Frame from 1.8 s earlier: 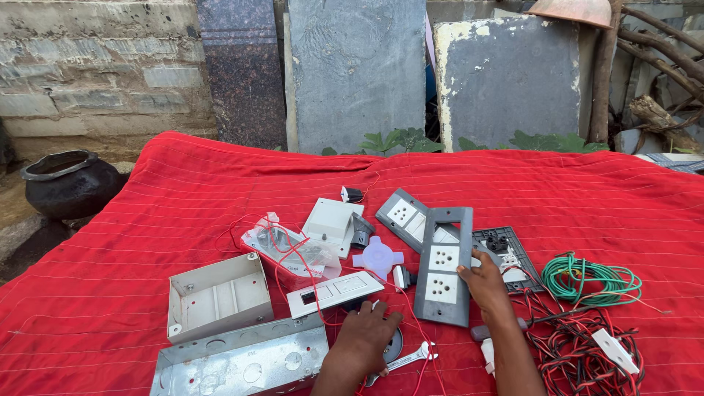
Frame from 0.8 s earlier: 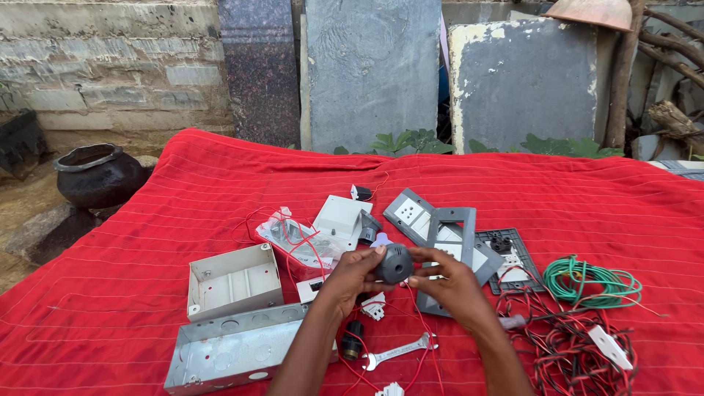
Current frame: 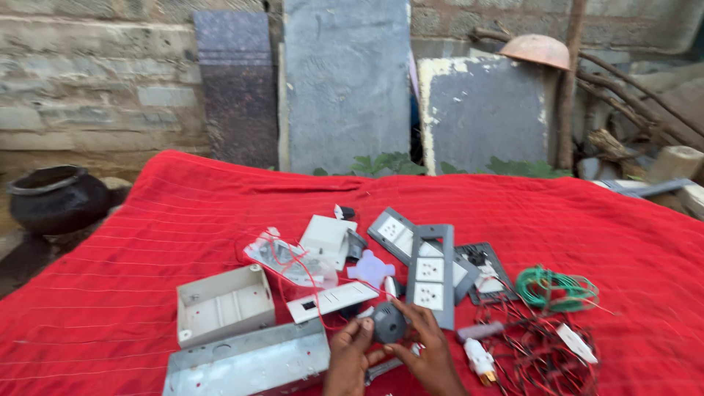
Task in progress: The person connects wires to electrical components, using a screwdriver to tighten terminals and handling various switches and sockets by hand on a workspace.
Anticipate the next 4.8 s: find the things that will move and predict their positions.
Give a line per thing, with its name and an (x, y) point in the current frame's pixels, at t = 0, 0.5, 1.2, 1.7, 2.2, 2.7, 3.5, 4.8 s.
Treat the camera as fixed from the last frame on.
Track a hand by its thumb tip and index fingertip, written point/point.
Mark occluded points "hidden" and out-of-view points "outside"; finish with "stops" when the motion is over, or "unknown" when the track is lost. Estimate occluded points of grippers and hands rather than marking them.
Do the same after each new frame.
round dark grey socket: (386, 323) (407, 312) (417, 312) (418, 315) (412, 320) (411, 320) (408, 316) (405, 315)
left hand: (367, 321)/(379, 314) (404, 332)/(397, 308) (415, 335)/(411, 297) (415, 335)/(403, 294) (402, 327)/(395, 295) (403, 324)/(393, 296) (398, 320)/(397, 300) (393, 320)/(394, 301)
right hand: (386, 351)/(396, 299) (413, 335)/(419, 294) (422, 322)/(423, 293) (427, 312)/(421, 294) (419, 332)/(416, 300) (419, 332)/(418, 301) (426, 321)/(427, 312) (413, 327)/(411, 314)

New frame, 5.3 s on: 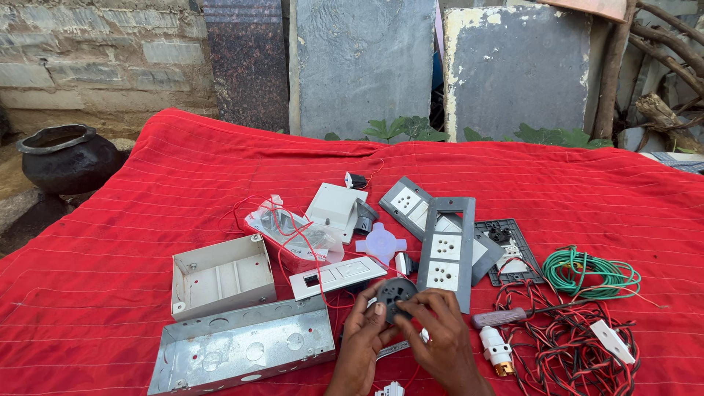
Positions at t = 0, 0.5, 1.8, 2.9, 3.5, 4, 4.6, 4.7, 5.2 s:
round dark grey socket: (396, 300) (398, 294) (438, 276) (407, 301) (405, 301) (402, 302) (398, 306) (399, 306) (388, 304)
left hand: (379, 305)/(385, 286) (390, 306)/(380, 284) (408, 367)/(404, 347) (390, 309)/(388, 282) (390, 308)/(385, 281) (388, 310)/(383, 282) (384, 311)/(377, 279) (384, 314)/(377, 280) (374, 307)/(372, 276)
right hand: (400, 318)/(402, 302) (422, 300)/(407, 296) (442, 290)/(447, 275) (417, 313)/(421, 278) (410, 313)/(418, 275) (408, 314)/(415, 277) (404, 318)/(411, 279) (404, 318)/(411, 278) (410, 320)/(409, 284)

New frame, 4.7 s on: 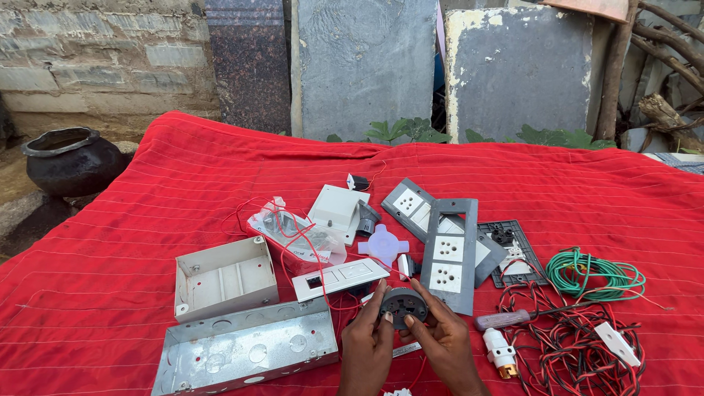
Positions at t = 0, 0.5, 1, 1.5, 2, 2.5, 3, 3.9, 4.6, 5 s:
round dark grey socket: (403, 308) (391, 306) (403, 305) (403, 304) (433, 285) (431, 297) (434, 299) hidden hidden hidden
white switch and socket plate: (340, 279) (340, 279) (340, 279) (340, 279) (340, 279) (343, 283) (341, 285) (387, 290) (419, 278) (400, 290)
left hand: (387, 315)/(381, 282) (378, 308)/(376, 277) (382, 300)/(399, 301) (381, 302)/(398, 298) (386, 315)/(385, 294) (352, 327)/(346, 287) (341, 320)/(340, 300) (381, 324)/(390, 304) (383, 314)/(373, 271) (383, 299)/(356, 276)
right hand: (408, 320)/(415, 280) (413, 321)/(413, 285) (422, 311)/(416, 289) (429, 307)/(418, 287) (437, 295)/(448, 273) (431, 300)/(439, 281) (437, 298)/(441, 277) (435, 294)/(417, 291) (467, 289)/(456, 268) (452, 301)/(444, 276)

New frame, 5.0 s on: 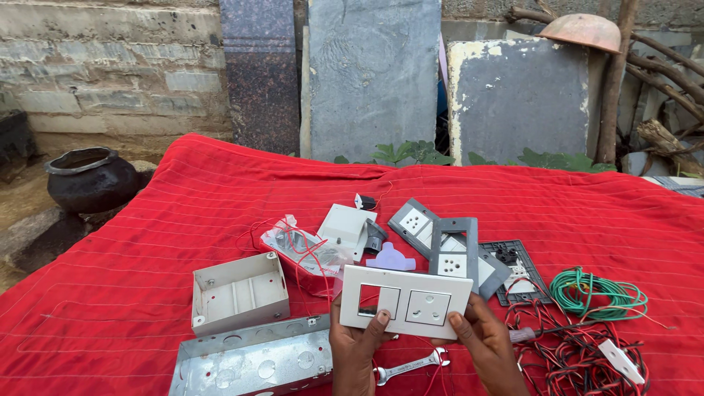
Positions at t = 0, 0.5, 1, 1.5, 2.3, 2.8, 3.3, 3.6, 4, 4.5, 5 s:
white switch and socket plate: (405, 303) (402, 304) (431, 319) (418, 316) (396, 314) (402, 321) (391, 316) (398, 314) stops
left hand: (388, 312)/(362, 289) (381, 314)/(355, 296) (424, 342)/(398, 316) (404, 328)/(400, 319) (376, 316)/(373, 306) (331, 309)/(347, 276) (368, 321)/(335, 266) (373, 323)/(363, 285) (376, 320)/(367, 286) (395, 330)/(394, 298) (383, 318)/(381, 303)
right hand: (456, 315)/(448, 290) (454, 316)/(446, 291) (457, 310)/(444, 291) (442, 316)/(452, 290) (450, 320)/(440, 300) (461, 335)/(453, 326) (462, 331)/(449, 325) (458, 333)/(448, 311) (452, 334)/(445, 313) (460, 333)/(453, 310) (451, 339)/(444, 320)

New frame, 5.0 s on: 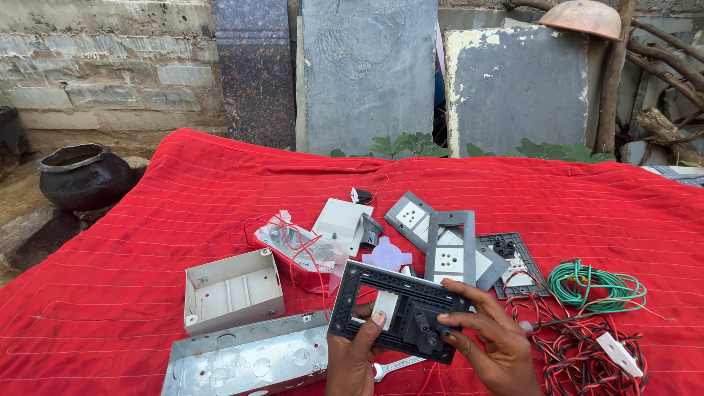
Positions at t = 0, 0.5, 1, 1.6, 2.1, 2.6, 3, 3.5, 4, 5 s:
white switch and socket plate: (399, 312) (398, 311) (393, 309) (426, 317) (423, 314) (425, 314) (419, 308) (418, 310) (424, 306) (434, 300)
left hand: (380, 317)/(378, 302) (386, 316)/(382, 298) (378, 317)/(368, 287) (367, 308)/(390, 298) (384, 331)/(382, 303) (385, 327)/(385, 299) (391, 324)/(385, 295) (389, 317)/(382, 294) (390, 322)/(386, 290) (408, 340)/(396, 294)
right hand: (448, 337)/(441, 318) (448, 330)/(441, 299) (422, 336)/(437, 289) (448, 326)/(446, 312) (445, 338)/(440, 324) (473, 319)/(479, 300) (464, 313)/(469, 297) (446, 334)/(450, 306) (461, 326)/(465, 297) (446, 338)/(450, 324)

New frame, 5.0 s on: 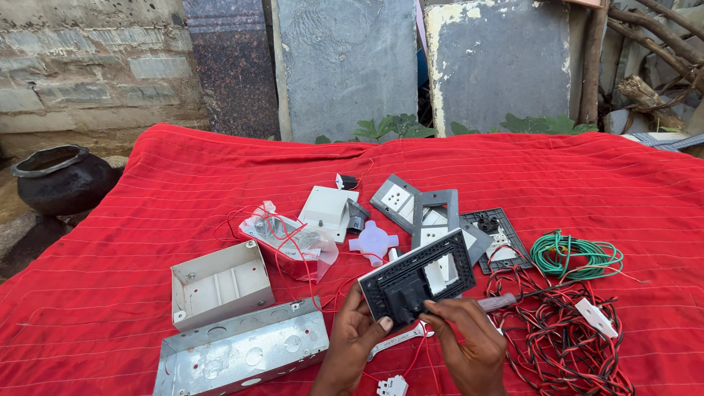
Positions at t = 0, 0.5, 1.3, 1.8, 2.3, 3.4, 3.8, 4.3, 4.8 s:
white switch and socket plate: (417, 280) (416, 279) (412, 275) (410, 278) (412, 287) (362, 270) (357, 272) (361, 275) (365, 275)
screwdriver with translucent purple handle: (512, 300) (512, 300) (512, 300) (512, 300) (512, 300) (538, 291) (546, 301) (480, 313) (471, 315)
left hand: (393, 320)/(381, 277) (395, 318)/(379, 278) (399, 318)/(378, 277) (420, 335)/(396, 281) (372, 298)/(369, 279) (323, 281)/(332, 270) (320, 283)/(328, 270) (323, 284)/(335, 275) (325, 284)/(336, 276)
right hand: (429, 316)/(432, 301) (420, 319)/(429, 301) (435, 306)/(435, 295) (419, 316)/(424, 280) (463, 291)/(453, 272) (546, 296)/(600, 291) (529, 301)/(565, 297) (499, 327)/(542, 329) (486, 332)/(528, 332)

